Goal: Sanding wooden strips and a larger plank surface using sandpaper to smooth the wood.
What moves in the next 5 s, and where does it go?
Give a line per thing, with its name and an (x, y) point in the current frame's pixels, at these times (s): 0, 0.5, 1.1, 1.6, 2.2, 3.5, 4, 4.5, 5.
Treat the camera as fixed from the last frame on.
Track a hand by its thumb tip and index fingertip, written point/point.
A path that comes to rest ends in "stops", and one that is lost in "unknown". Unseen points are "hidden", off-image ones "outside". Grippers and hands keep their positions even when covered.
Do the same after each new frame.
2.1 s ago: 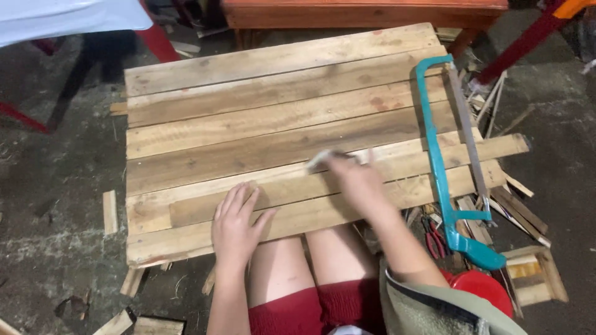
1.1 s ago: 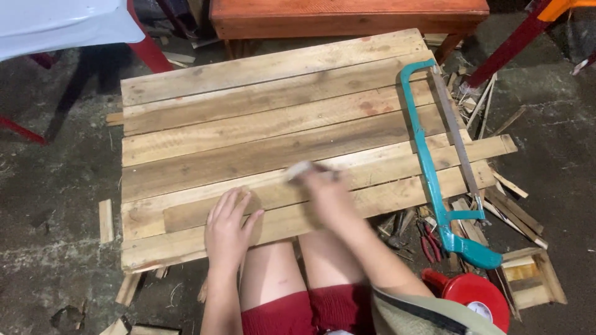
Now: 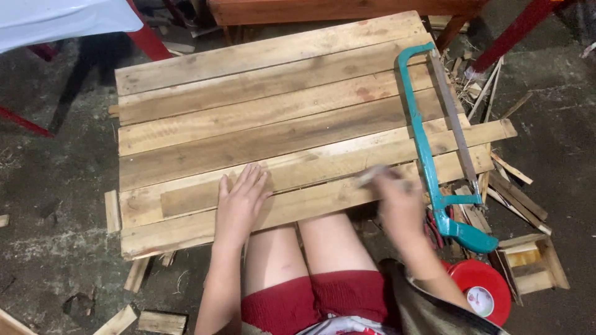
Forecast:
folded piece of sandpaper: (374, 175) (387, 171) (356, 188) (329, 209) (335, 202) (182, 239) (112, 276) (87, 291) (92, 282)
left hand: (271, 195)/(268, 175) (272, 193)/(266, 175) (273, 193)/(266, 176) (272, 193)/(265, 175) (285, 204)/(279, 183) (207, 253)/(199, 229) (148, 270)/(137, 254) (115, 283)/(116, 266) (106, 267)/(121, 255)
right hand: (378, 185)/(368, 177) (392, 187)/(381, 172) (369, 199)/(355, 190) (348, 218)/(332, 210) (346, 216)/(338, 208) (352, 197)/(357, 181) (349, 205)/(350, 177) (356, 201)/(355, 179) (353, 200)/(353, 180)

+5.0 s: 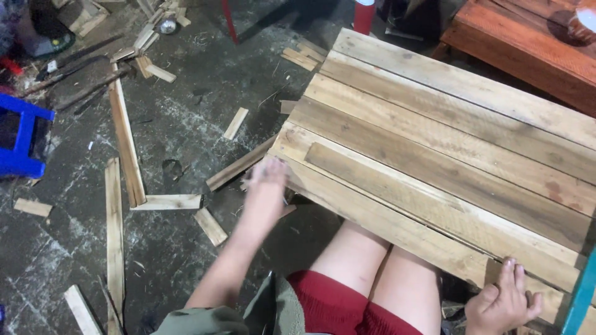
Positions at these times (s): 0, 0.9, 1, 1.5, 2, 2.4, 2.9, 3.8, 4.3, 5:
folded piece of sandpaper: (261, 171) (290, 142) (265, 138) (283, 133) (293, 132) (318, 135) (311, 132) (320, 132) (313, 110) (333, 116)
left hand: (279, 169)/(285, 167) (298, 153)/(301, 142) (290, 144)/(291, 132) (305, 144)/(308, 131) (302, 143)/(310, 133) (351, 133)/(345, 135) (343, 124)/(348, 127) (349, 122)/(343, 123) (341, 107)/(337, 112) (359, 113)/(354, 105)

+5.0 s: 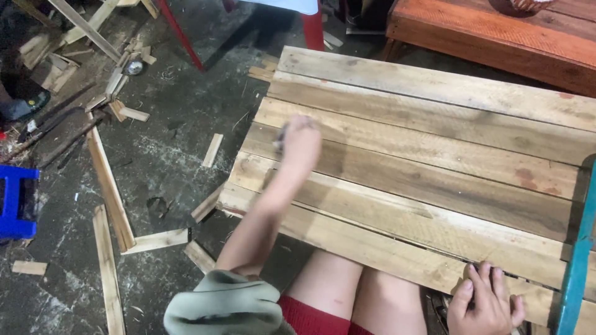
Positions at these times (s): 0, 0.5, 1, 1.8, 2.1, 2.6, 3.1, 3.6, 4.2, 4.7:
folded piece of sandpaper: (282, 138) (265, 129) (249, 120) (295, 140) (268, 130) (363, 156) (399, 162) (419, 169) (420, 178) (422, 167)
left hand: (308, 131)/(302, 123) (292, 120)/(290, 119) (276, 109)/(273, 110) (317, 143)/(316, 139) (295, 122)/(292, 119) (391, 155)/(387, 154) (434, 162)/(423, 159) (397, 188)/(401, 167) (382, 213)/(377, 177) (375, 237)/(366, 193)
right hand: (467, 284)/(469, 270) (459, 280)/(465, 267) (456, 280)/(465, 264) (469, 282)/(473, 270) (464, 282)/(473, 270) (457, 283)/(473, 270) (459, 282)/(477, 272) (468, 286)/(486, 273) (394, 216)/(409, 179) (396, 190)/(419, 157)

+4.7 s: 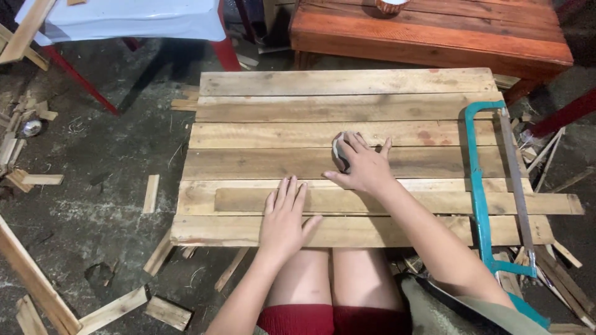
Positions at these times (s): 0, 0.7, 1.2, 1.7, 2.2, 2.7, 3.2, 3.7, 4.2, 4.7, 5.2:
folded piece of sandpaper: (343, 151) (371, 133) (372, 128) (357, 132) (330, 144) (340, 142) (389, 141) (383, 143) (447, 95) (453, 89) (462, 70)
right hand: (327, 175)/(339, 144) (369, 146)/(369, 134) (368, 137)/(372, 133) (364, 144)/(367, 136) (342, 146)/(353, 141) (348, 144)/(348, 147) (401, 145)/(406, 142) (388, 155)/(384, 148) (442, 102)/(439, 106) (457, 97)/(448, 96) (454, 82)/(454, 86)

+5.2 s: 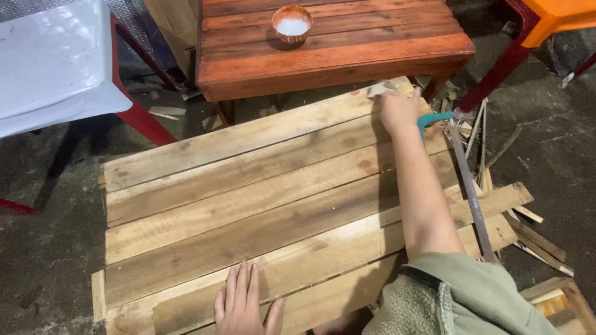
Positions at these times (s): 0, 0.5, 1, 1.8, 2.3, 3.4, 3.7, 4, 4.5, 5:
folded piece of sandpaper: (383, 90) (383, 86) (378, 86) (383, 78) (393, 83) (314, 118) (373, 88) (373, 95) (344, 115) (351, 105)
right hand: (380, 104)/(381, 107) (376, 108)/(375, 112) (378, 101)/(375, 103) (376, 86)/(374, 88) (391, 98)/(389, 100) (321, 126)/(318, 140) (372, 107)/(374, 111) (376, 110)/(374, 111) (350, 128)/(353, 117) (332, 122)/(340, 100)

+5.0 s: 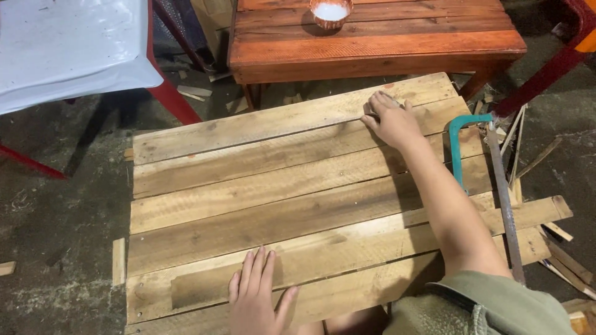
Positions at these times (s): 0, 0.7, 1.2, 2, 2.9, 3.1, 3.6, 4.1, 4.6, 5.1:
folded piece of sandpaper: (384, 101) (397, 94) (395, 99) (418, 96) (415, 97) (380, 115) (415, 93) (350, 116) (214, 145) (391, 103)
left hand: (297, 288)/(271, 254) (295, 289)/(271, 254) (291, 283)/(272, 254) (278, 284)/(271, 255) stops
right hand: (363, 117)/(373, 95) (387, 100)/(391, 89) (402, 102)/(407, 104) (430, 101)/(424, 106) (425, 108)/(422, 105) (390, 109)/(378, 118) (411, 100)/(409, 99) (350, 120)/(341, 121) (220, 143)/(220, 153) (386, 105)/(390, 108)

